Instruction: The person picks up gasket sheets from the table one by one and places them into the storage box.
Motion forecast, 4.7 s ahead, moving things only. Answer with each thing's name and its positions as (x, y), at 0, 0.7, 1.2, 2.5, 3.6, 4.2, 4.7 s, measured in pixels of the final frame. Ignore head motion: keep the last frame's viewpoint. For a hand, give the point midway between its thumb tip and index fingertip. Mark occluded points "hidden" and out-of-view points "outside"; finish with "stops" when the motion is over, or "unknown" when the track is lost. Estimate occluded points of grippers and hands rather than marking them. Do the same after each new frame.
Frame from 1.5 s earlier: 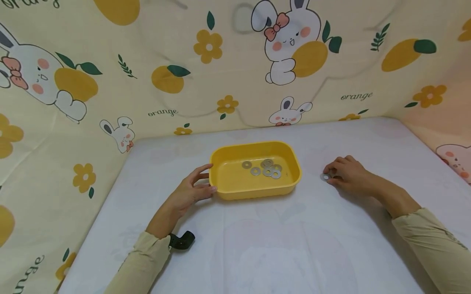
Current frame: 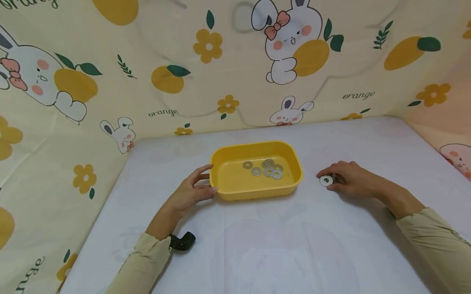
round metal gasket: (326, 180) (326, 179) (325, 181) (315, 185) (296, 162) (277, 153) (261, 142)
right hand: (326, 184) (326, 184) (326, 184) (316, 188) (298, 165) (279, 156) (263, 146)

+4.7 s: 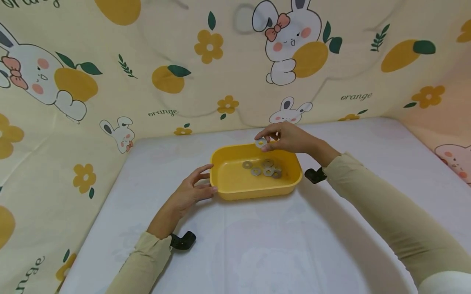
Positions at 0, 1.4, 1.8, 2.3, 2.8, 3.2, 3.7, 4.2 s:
round metal gasket: (261, 142) (257, 164) stops
right hand: (263, 146) (258, 149) (284, 151) (318, 165) (338, 180) (342, 180) (339, 178) (338, 179)

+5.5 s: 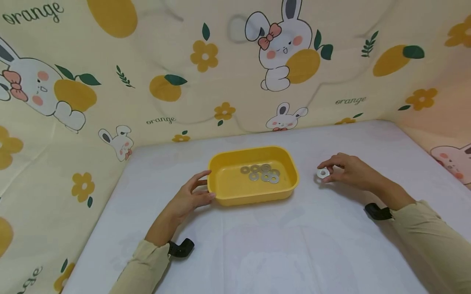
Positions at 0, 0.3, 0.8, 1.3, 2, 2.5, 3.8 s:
round metal gasket: (322, 173) (322, 173) (316, 175) (308, 167) (291, 158) (281, 156) (275, 165)
right hand: (324, 175) (323, 176) (319, 178) (311, 169) (293, 161) (283, 159) (292, 158)

